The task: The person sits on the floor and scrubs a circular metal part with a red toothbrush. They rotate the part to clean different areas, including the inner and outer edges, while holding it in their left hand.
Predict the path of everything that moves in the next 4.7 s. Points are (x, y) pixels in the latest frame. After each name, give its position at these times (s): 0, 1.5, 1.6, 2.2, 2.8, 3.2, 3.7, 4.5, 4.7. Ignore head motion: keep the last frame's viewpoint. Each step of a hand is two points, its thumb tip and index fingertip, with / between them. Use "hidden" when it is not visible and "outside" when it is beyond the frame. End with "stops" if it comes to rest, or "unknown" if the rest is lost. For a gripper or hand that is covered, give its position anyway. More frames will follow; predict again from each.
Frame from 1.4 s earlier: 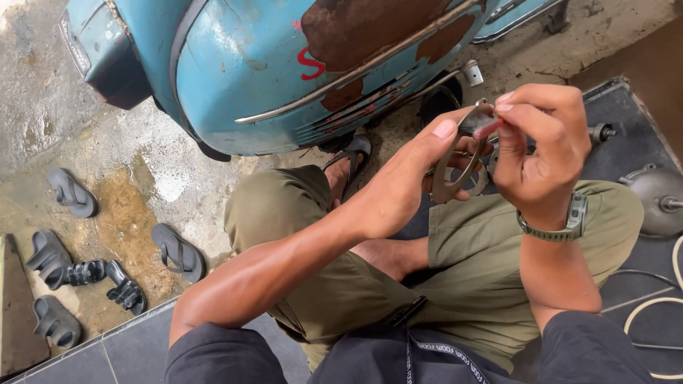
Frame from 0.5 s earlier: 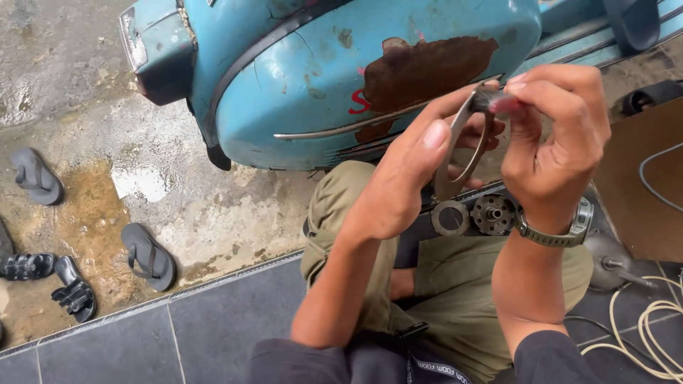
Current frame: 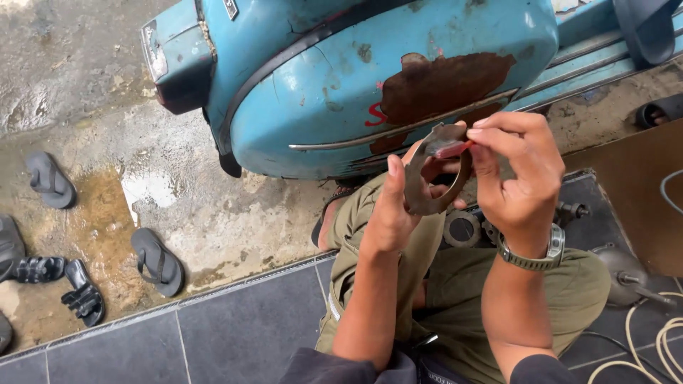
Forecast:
flat metal clutch ring: (438, 170) (426, 167) (429, 166) (426, 173) (429, 176) (430, 176) (429, 175) (426, 175) (423, 174)
left hand: (390, 156)/(453, 126) (379, 157)/(445, 129) (383, 156)/(449, 134) (383, 164)/(441, 136) (392, 169)/(448, 140) (391, 172)/(442, 150) (390, 172)/(446, 151) (386, 170)/(437, 148) (382, 168)/(438, 144)

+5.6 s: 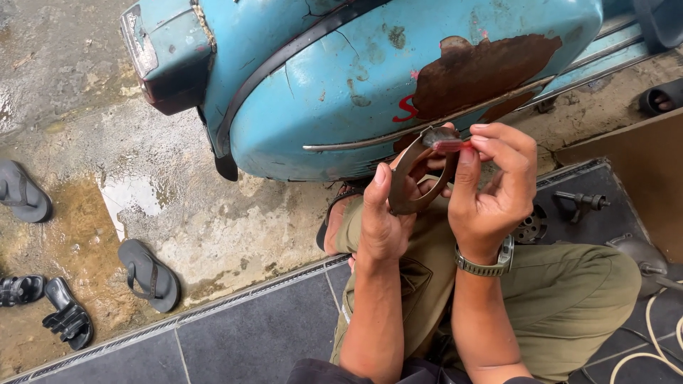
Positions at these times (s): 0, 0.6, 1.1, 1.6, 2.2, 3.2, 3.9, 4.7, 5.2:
left hand: (378, 169)/(435, 139) (377, 173)/(430, 144) (377, 171)/(437, 139) (383, 168)/(442, 135) (383, 171)/(446, 135) (380, 174)/(444, 141) (381, 178)/(447, 144) stops
right hand: (466, 141)/(471, 137) (464, 143)/(467, 139) (467, 147)/(469, 139) (471, 145)/(472, 139) (466, 149)/(471, 143) (473, 150)/(474, 141) (478, 147)/(481, 138) (471, 154)/(473, 141) (470, 154)/(472, 145)

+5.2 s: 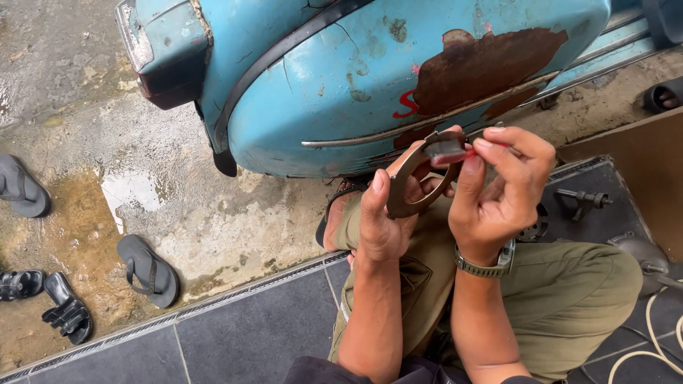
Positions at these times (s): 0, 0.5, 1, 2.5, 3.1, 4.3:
flat metal clutch ring: (424, 176) (424, 177) (424, 175) (413, 165) (410, 164) (402, 163)
red toothbrush: (470, 154) (468, 156) (469, 154) (456, 123) (453, 137) (464, 132)
left hand: (375, 174)/(448, 141) (375, 174)/(451, 141) (375, 173)/(450, 141) (368, 157)/(429, 124) (364, 155)/(428, 120) (349, 161)/(416, 126)
right hand: (472, 151)/(473, 141) (471, 150)/(472, 141) (472, 150)/(474, 139) (451, 129)/(455, 114) (452, 139)/(454, 124) (458, 128)/(461, 119)

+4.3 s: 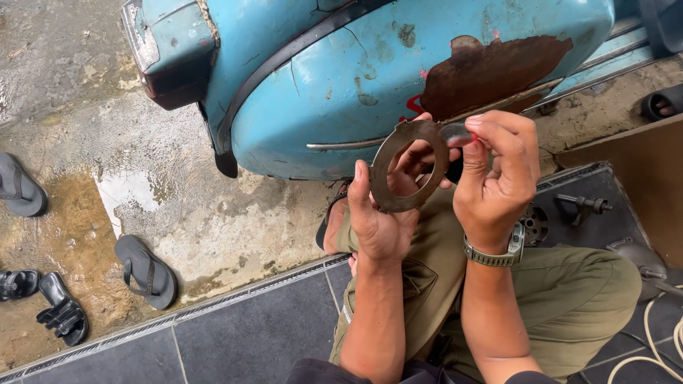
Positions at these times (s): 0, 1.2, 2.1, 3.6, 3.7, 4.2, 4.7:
red toothbrush: (472, 138) (453, 137) (458, 132) (456, 137) (467, 130) (462, 133) (458, 137)
left hand: (356, 164)/(423, 130) (353, 170)/(412, 120) (357, 173)/(414, 118) (356, 182)/(414, 121) stops
right hand: (467, 133)/(470, 125) (451, 136)/(462, 128) (453, 129)/(460, 120) (456, 135)/(462, 122) (466, 130)/(473, 116) (463, 134)/(466, 118) (462, 135)/(466, 120)

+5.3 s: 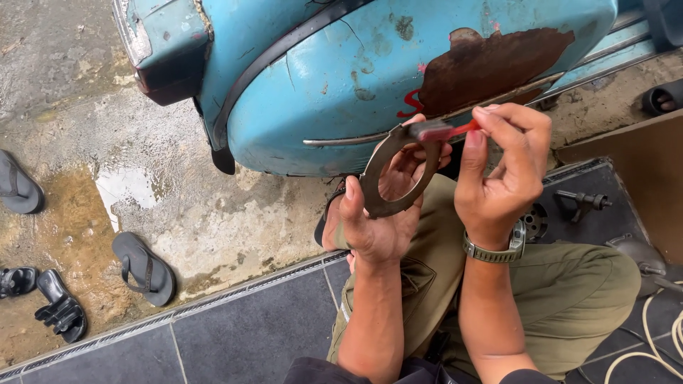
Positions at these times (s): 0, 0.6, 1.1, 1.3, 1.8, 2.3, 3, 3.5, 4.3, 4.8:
flat metal clutch ring: (401, 170) (402, 171) (400, 171) (398, 171) (399, 170) (398, 171) (400, 169) (399, 171) (401, 172) (417, 173)
red toothbrush: (467, 127) (464, 131) (465, 129) (462, 130) (459, 134) (456, 136) (451, 139) (447, 142) (448, 146) (463, 147)
left hand: (350, 180)/(413, 122) (349, 181)/(413, 124) (348, 181)/(416, 123) (345, 182)/(411, 123) (346, 183)/(407, 125) (347, 182)/(411, 124) (351, 179)/(411, 124) (350, 180)/(408, 124) (352, 180)/(416, 123) (371, 176)/(432, 125)
right hand: (470, 129)/(475, 113) (467, 131)/(472, 115) (468, 131)/(472, 117) (467, 131)/(470, 115) (463, 132)/(467, 116) (461, 135)/(466, 118) (457, 138)/(461, 122) (456, 140)/(458, 125) (458, 143)/(457, 128) (468, 147)/(472, 131)

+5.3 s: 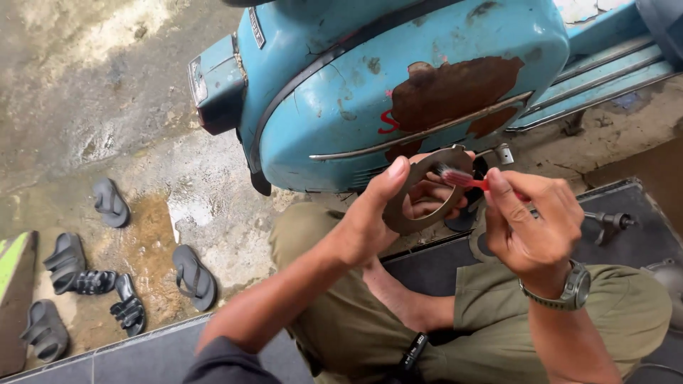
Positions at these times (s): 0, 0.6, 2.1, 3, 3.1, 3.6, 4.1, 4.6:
flat metal clutch ring: (428, 192) (442, 191) (434, 203) (429, 202) (426, 203) (412, 205) stops
red toothbrush: (480, 185) (497, 184) (497, 187) (481, 185) (477, 185) (465, 186) (455, 182) (467, 169)
left hand: (403, 158)/(466, 157) (418, 151)/(478, 163) (404, 168)/(464, 181) (396, 165)/(459, 172) (392, 166)/(454, 173) (381, 174)/(438, 175) (383, 170)/(437, 176) (383, 168)/(438, 180)
right hand: (489, 183)/(489, 168) (512, 187)/(513, 172) (514, 192)/(514, 180) (501, 191)/(496, 179) (502, 192)/(493, 179) (483, 185)/(477, 176) (470, 185)/(466, 174) (482, 174)/(478, 162)

